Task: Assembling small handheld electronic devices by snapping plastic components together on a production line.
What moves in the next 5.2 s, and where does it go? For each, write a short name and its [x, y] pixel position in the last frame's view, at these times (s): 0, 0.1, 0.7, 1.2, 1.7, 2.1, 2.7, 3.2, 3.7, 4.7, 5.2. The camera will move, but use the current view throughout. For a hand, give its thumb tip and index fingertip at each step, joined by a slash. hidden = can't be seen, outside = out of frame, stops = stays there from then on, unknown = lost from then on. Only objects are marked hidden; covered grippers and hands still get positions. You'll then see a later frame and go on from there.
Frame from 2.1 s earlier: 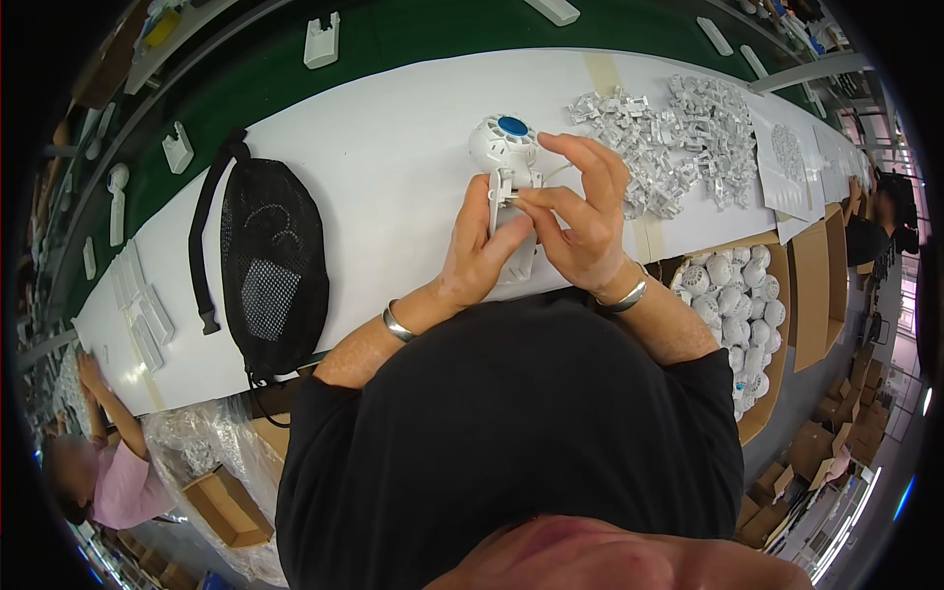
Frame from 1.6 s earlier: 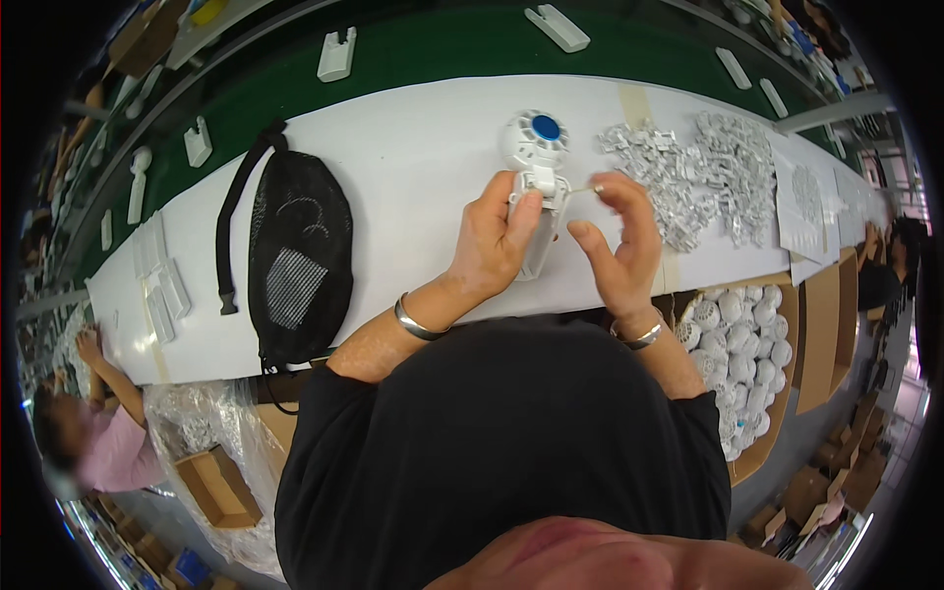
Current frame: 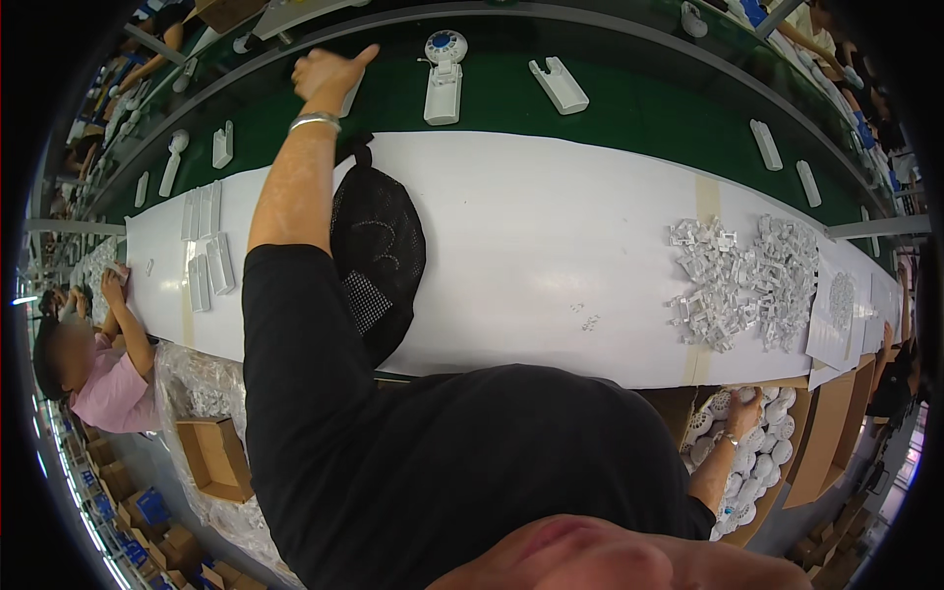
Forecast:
white fan handle shell: [351, 93] [338, 95] [381, 30] [626, 166] [635, 294] [638, 308] [619, 330] [612, 338] [605, 322] [580, 294] [603, 294]
round white fan head with blue cap: [746, 395] [748, 395] [819, 424] [760, 291] [712, 260] [703, 269] [683, 278] [673, 272] [672, 263] [616, 226] [639, 224]
small white plastic clip: hidden hidden hidden hidden hidden hidden hidden hidden hidden [696, 223] [639, 280]
left hand: [379, 50]/[321, 65] [351, 88]/[303, 100] [403, 47]/[369, 49] [653, 203]/[610, 180] [647, 326]/[635, 277] [645, 335]/[650, 285] [662, 320]/[660, 311] [659, 314]/[648, 316] [655, 289]/[643, 299] [612, 246]/[613, 254] [641, 262]/[635, 252]
right hand: [736, 397]/[758, 388] [737, 395]/[759, 388] [822, 440]/[827, 417] [791, 302]/[765, 260] [726, 251]/[707, 241] [717, 256]/[694, 251] [693, 269]/[674, 266] [660, 312]/[663, 293] [644, 337]/[647, 325] [696, 229]/[691, 218] [649, 287]/[644, 279]

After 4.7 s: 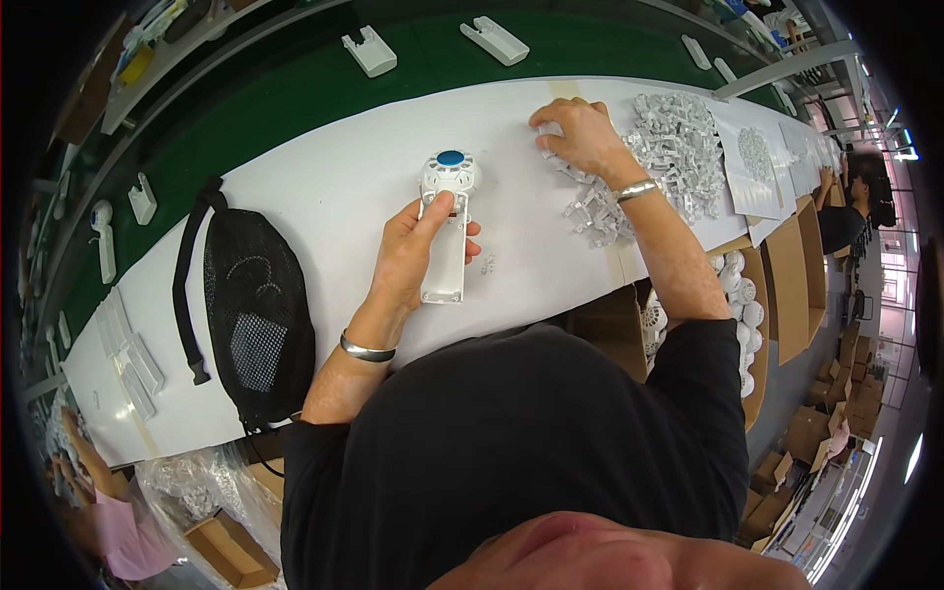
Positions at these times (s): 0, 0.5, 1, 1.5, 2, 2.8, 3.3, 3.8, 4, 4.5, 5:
white fan handle shell: [445, 257] [469, 247] [474, 236] [486, 242] [491, 237] [504, 231] [529, 148] [389, 47] [372, 67] [341, 86] [341, 86]
round white fan head with blue cap: [450, 174] [474, 162] [473, 158] [478, 160] [475, 154] [498, 150] [524, 75] [382, 8] [373, 19] [342, 41] [342, 41]
small white plastic clip: [549, 133] [507, 214] [501, 205] [487, 230] [487, 198] [504, 192] hidden hidden hidden hidden hidden
white fan handle shell: [496, 41] [496, 41] [496, 41] [496, 41] [496, 41] [496, 41] [496, 41] [496, 41] [496, 41] [250, 126] [291, 71]
round white fan head with blue cap: hidden hidden hidden hidden hidden hidden hidden hidden hidden [694, 293] [754, 259]
left hand: [451, 197]/[462, 203] [486, 200]/[483, 190] [503, 218]/[486, 183] [509, 224]/[491, 193] [516, 233]/[496, 194] [499, 198]/[499, 193] [534, 118]/[520, 120] [380, 26]/[363, 33] [365, 48]/[343, 56] [241, 110]/[201, 140] [272, 74]/[243, 95]
right hand: [550, 139]/[541, 130] [520, 217]/[511, 212] [518, 208]/[514, 203] [523, 231]/[513, 222] [511, 203]/[504, 201] [524, 206]/[518, 191] [544, 124]/[540, 105] [725, 277]/[740, 277] [690, 296]/[707, 295] [685, 291]/[704, 289] [765, 270]/[763, 253]

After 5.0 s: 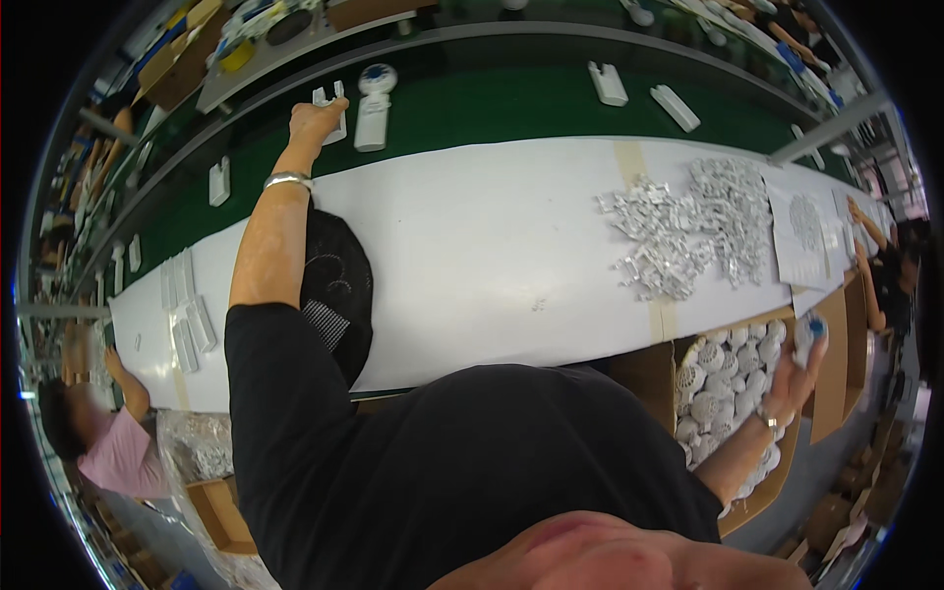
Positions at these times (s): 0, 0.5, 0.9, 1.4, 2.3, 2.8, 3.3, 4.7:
white fan handle shell: [330, 114] [577, 218] [595, 279] [592, 289] [577, 303] [556, 318] [552, 290] [547, 288]
round white fan head with blue cap: [808, 335] [679, 202] [659, 210] [644, 222] [610, 232] [597, 248] [566, 221] [547, 213]
small white plastic clip: hidden hidden hidden hidden hidden hidden [621, 257] [550, 248]
left hand: [346, 102]/[320, 118] [590, 234]/[556, 199] [616, 304]/[599, 268] [620, 298]/[608, 268] [600, 268]/[601, 267] [586, 287]/[585, 287] [566, 244]/[571, 250] [569, 289]/[558, 252]
right hand: [818, 347]/[818, 329] [675, 195]/[681, 174] [659, 224]/[666, 186] [638, 239]/[649, 198] [626, 277]/[622, 253] [607, 242]/[609, 238] [630, 266]/[633, 259] [570, 264]/[563, 257]

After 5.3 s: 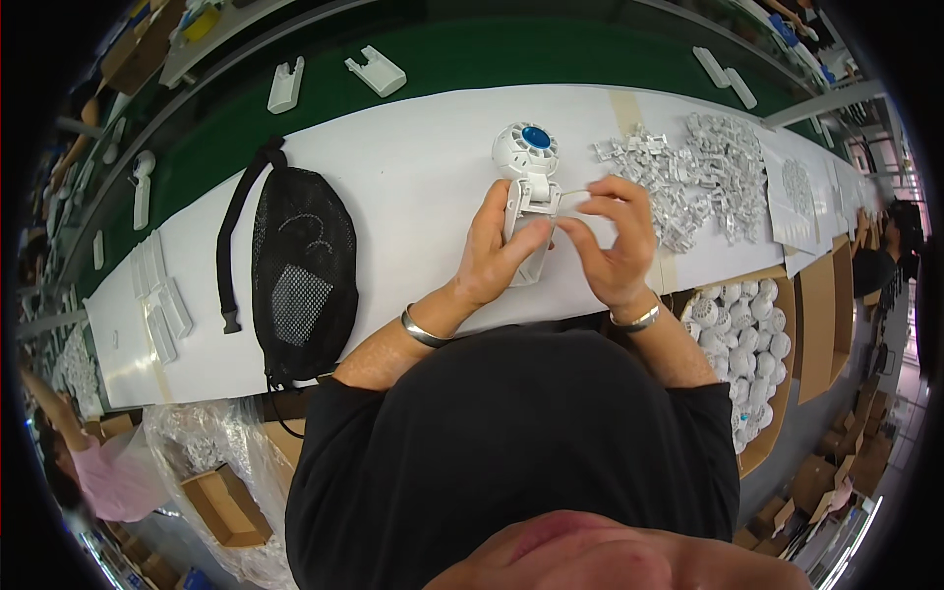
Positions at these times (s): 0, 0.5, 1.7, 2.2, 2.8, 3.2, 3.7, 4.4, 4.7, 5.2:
white fan handle shell: [528, 236] [541, 228] [555, 245] [555, 244] [558, 214] [419, 29] [344, 66] [368, 59] stops
round white fan head with blue cap: [527, 152] [536, 149] [582, 165] [575, 161] [562, 133] outside [343, 21] [384, 8] stops
white fan handle shell: [711, 66] [711, 66] [711, 66] [711, 66] [711, 66] [711, 66] [711, 66] [646, 38] [700, 65] [758, 240]
round white fan head with blue cap: hidden hidden hidden hidden hidden hidden hidden [693, 302] [704, 306] [771, 250]
left hand: [545, 228]/[539, 194] [523, 218]/[527, 196] [553, 232]/[544, 210] [545, 222]/[543, 210] [562, 194]/[556, 187] [457, 3]/[439, 10] [335, 51]/[313, 73] [536, 35]/[476, 33] [508, 36]/[485, 40] [581, 176]/[538, 156]
right hand: [565, 215]/[561, 197] [541, 225]/[539, 190] [560, 232]/[567, 175] [556, 232]/[549, 202] [575, 201]/[571, 180] [706, 223]/[717, 196] [706, 322]/[718, 319] [681, 313]/[702, 296] [699, 317]/[715, 298] [786, 264]/[775, 222]

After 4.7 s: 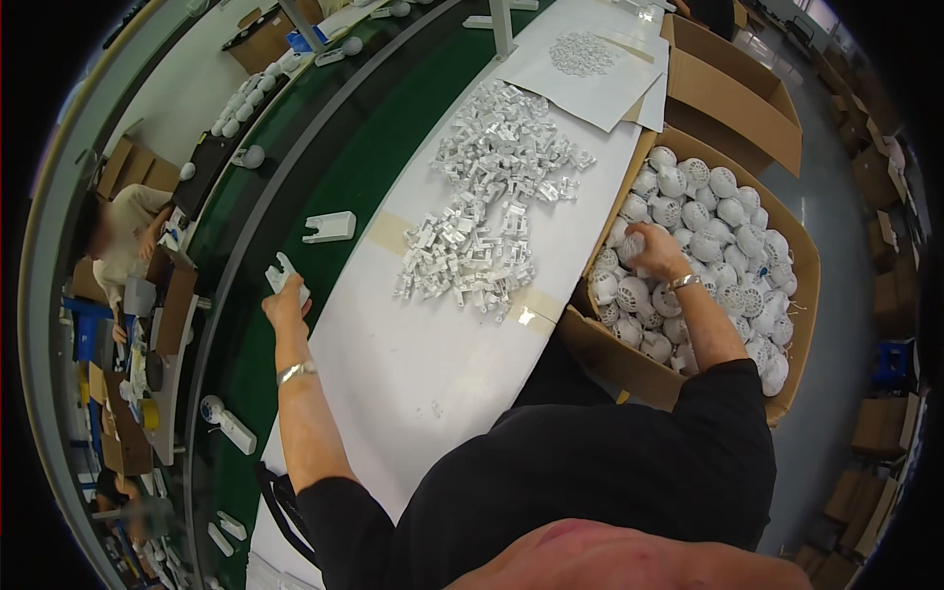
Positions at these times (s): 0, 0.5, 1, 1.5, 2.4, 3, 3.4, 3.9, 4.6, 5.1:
white fan handle shell: [288, 282] [378, 394] [407, 428] [417, 429] [423, 438] [404, 448] [410, 440] [420, 446] [402, 446] [374, 428]
round white fan head with blue cap: [631, 248] [566, 198] [436, 286] [411, 310] [415, 345] [390, 356] [392, 357] [397, 358] [404, 362] [388, 351]
left hand: [296, 278]/[295, 288] [396, 348]/[381, 345] [458, 389]/[430, 373] [449, 385]/[440, 367] [436, 381]/[446, 371] [411, 377]/[426, 365] [411, 378]/[430, 375] [421, 382]/[433, 366] [413, 384]/[429, 378] [378, 375]/[402, 365]
right hand: [637, 261]/[631, 231] [586, 190]/[543, 169] [459, 258]/[420, 259] [423, 315]/[404, 281] [426, 344]/[395, 323] [451, 430]/[429, 405] [448, 430]/[431, 396] [438, 406]/[417, 395] [425, 349]/[408, 340] [541, 214]/[533, 207]

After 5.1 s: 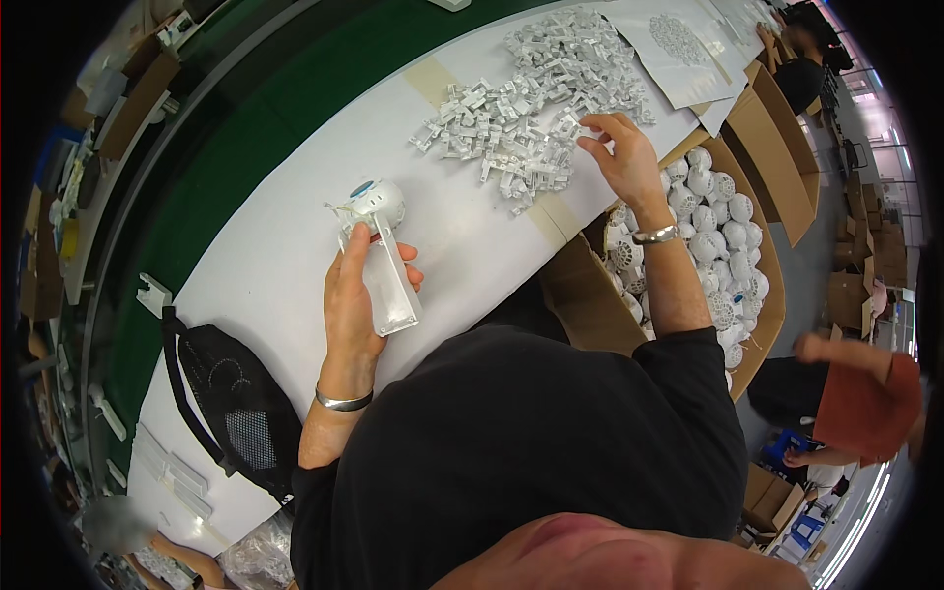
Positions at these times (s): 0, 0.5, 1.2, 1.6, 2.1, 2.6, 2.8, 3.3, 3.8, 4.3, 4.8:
white fan handle shell: [386, 280] [378, 273] [368, 264] [369, 263] [394, 254] [399, 253] [420, 265] [431, 261] [433, 263] [425, 266] [409, 263]
round white fan head with blue cap: [375, 205] [359, 205] [339, 206] [338, 207] [357, 193] [363, 194] [383, 194] [392, 196] [387, 198] [386, 195] [365, 197]
small white plastic clip: hidden hidden [438, 148] [446, 200] [475, 220] [479, 178] [406, 268] [404, 230] [403, 234] [417, 234] [398, 239]
small white plastic clip: hidden hidden [420, 170] [436, 215] [448, 218] [441, 208] hidden hidden hidden hidden hidden
right hand: [591, 139]/[586, 130] [540, 176]/[527, 163] [450, 154]/[435, 137] [466, 203]/[447, 191] [482, 225]/[473, 214] [486, 195]/[478, 189] [434, 257]/[421, 256] [429, 226]/[417, 223] [428, 233]/[416, 233] [439, 230]/[428, 207] [415, 242]/[403, 217]

